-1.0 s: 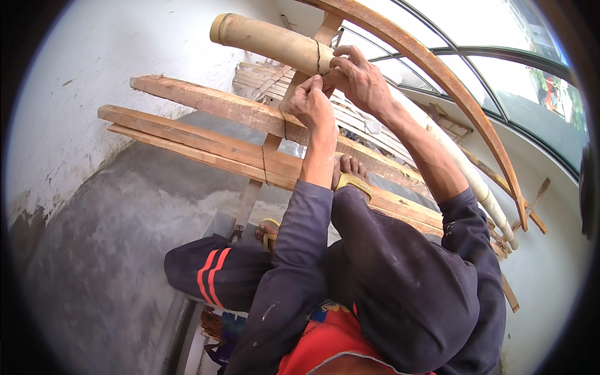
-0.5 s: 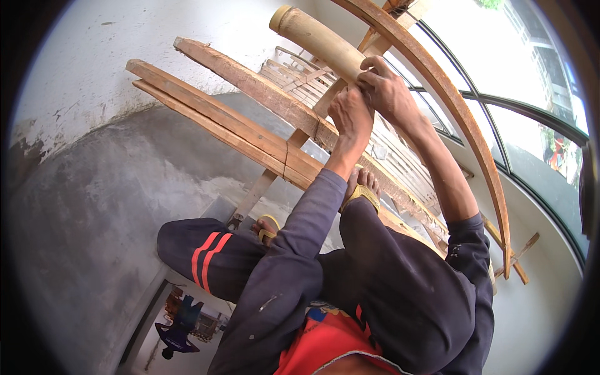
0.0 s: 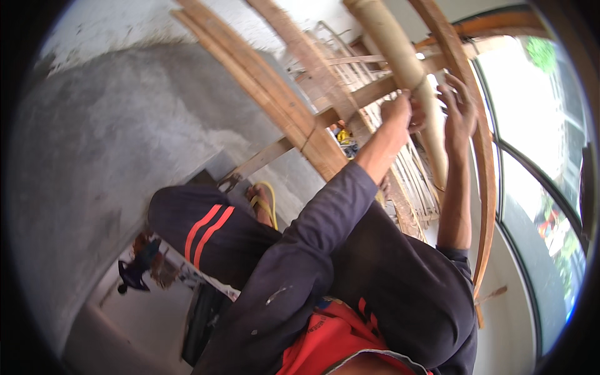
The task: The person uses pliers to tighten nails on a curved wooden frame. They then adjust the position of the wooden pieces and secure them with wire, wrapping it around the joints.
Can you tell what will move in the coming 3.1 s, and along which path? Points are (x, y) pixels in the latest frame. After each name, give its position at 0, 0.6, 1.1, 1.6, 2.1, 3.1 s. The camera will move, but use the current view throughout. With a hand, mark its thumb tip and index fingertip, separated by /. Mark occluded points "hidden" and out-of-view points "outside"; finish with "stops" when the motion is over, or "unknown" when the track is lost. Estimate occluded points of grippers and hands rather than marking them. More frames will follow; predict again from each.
black-handled metal pliers: hidden (227, 183) (238, 180) (266, 122) (364, 138) (402, 130)
thin dark tie wire: (419, 84) (419, 84) (419, 84) (419, 84) (419, 84) (408, 77)
left hand: (408, 89)/(417, 99) (230, 190)/(216, 178) (239, 183)/(233, 172) (261, 142)/(280, 134) (344, 154)/(372, 136) (402, 101)/(400, 86)
right hand: (443, 89)/(446, 77) (466, 102)/(464, 93) (393, 111)/(392, 92) (283, 196)/(292, 168) (341, 216)/(349, 178) (381, 168)/(389, 148)

